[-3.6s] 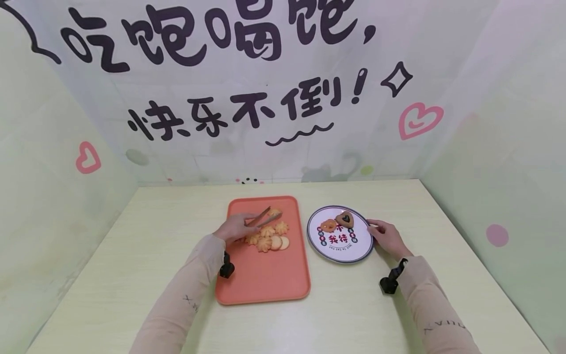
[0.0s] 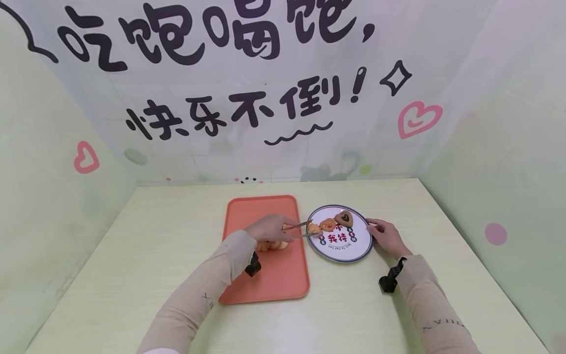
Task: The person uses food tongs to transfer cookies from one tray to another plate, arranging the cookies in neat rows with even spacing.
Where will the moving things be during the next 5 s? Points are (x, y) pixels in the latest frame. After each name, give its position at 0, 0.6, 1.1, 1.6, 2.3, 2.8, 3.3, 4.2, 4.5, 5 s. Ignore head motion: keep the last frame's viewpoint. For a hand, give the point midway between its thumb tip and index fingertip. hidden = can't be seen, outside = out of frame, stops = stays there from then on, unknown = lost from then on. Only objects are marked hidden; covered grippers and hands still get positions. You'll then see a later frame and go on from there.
metal food tongs: (301, 230) (285, 220) (267, 216) (260, 218) (259, 228) (265, 231) (266, 230) (270, 231) stops
left hand: (299, 235) (285, 226) (265, 220) (257, 224) (255, 232) (266, 235) (265, 234) (268, 236) (270, 235) (271, 232)

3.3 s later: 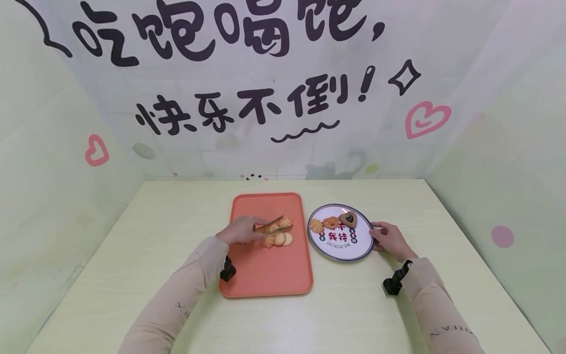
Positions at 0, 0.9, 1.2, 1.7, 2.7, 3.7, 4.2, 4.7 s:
metal food tongs: (272, 227) (275, 228) (276, 227) (279, 225) (276, 219) (337, 234) (341, 239) (343, 239)
golden flower-shaped cookie: (285, 223) (289, 226) (289, 223) (289, 220) (288, 214) (348, 232) (355, 237) (356, 237)
left hand: (270, 231) (273, 233) (275, 231) (276, 229) (273, 224) (333, 237) (341, 243) (343, 244)

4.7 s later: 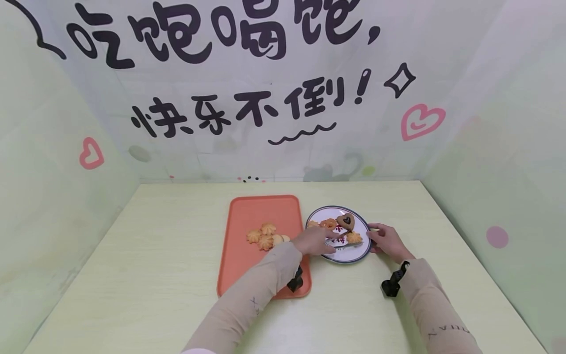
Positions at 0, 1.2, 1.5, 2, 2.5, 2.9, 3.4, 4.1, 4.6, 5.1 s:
metal food tongs: (341, 241) (340, 240) (340, 239) (340, 235) (340, 237) (338, 236) (336, 237) (303, 213) (265, 215) (241, 235)
left hand: (341, 246) (337, 245) (338, 244) (337, 241) (339, 242) (338, 240) (337, 240) (304, 218) (265, 219) (237, 240)

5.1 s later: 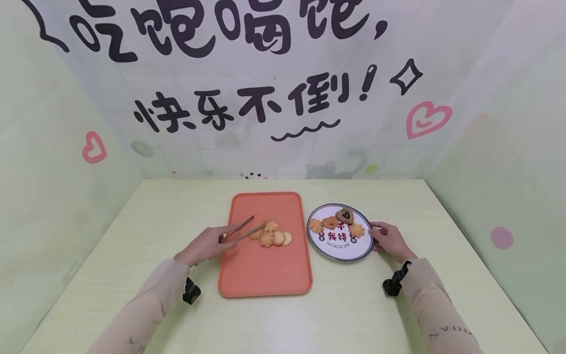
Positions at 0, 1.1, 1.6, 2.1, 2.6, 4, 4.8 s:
metal food tongs: (242, 232) (239, 240) (239, 241) (243, 240) (242, 237) (305, 225) (325, 238)
golden flower-shaped cookie: (256, 234) (255, 232) (255, 232) (258, 230) (257, 228) (322, 218) (340, 233)
left hand: (239, 236) (235, 246) (236, 248) (240, 245) (239, 243) (303, 230) (325, 242)

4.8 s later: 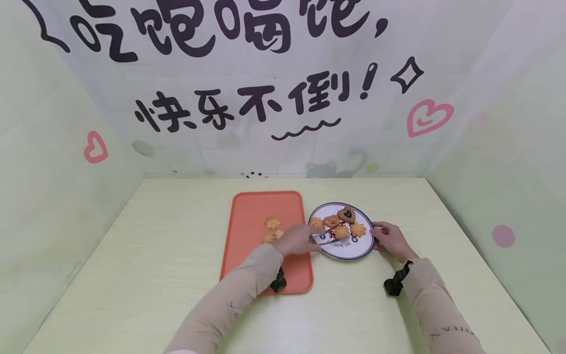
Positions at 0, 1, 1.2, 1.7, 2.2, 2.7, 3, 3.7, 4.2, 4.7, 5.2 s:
metal food tongs: (325, 237) (327, 237) (327, 237) (326, 236) (305, 221) (270, 209) (260, 221) (258, 227) stops
left hand: (326, 241) (326, 241) (326, 241) (325, 240) (303, 227) (270, 214) (256, 226) (254, 233) stops

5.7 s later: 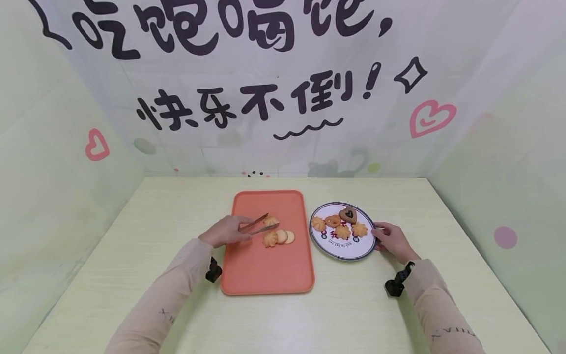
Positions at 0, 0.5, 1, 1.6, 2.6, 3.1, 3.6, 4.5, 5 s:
metal food tongs: (258, 225) (259, 225) (256, 224) (259, 224) (257, 224) (256, 226) (256, 225) (250, 229) (245, 223)
golden flower-shaped cookie: (271, 221) (272, 222) (270, 220) (271, 222) (270, 222) (269, 223) (268, 223) (264, 226) (258, 220)
left hand: (254, 230) (254, 229) (252, 229) (255, 229) (253, 229) (252, 230) (250, 230) (245, 233) (240, 228)

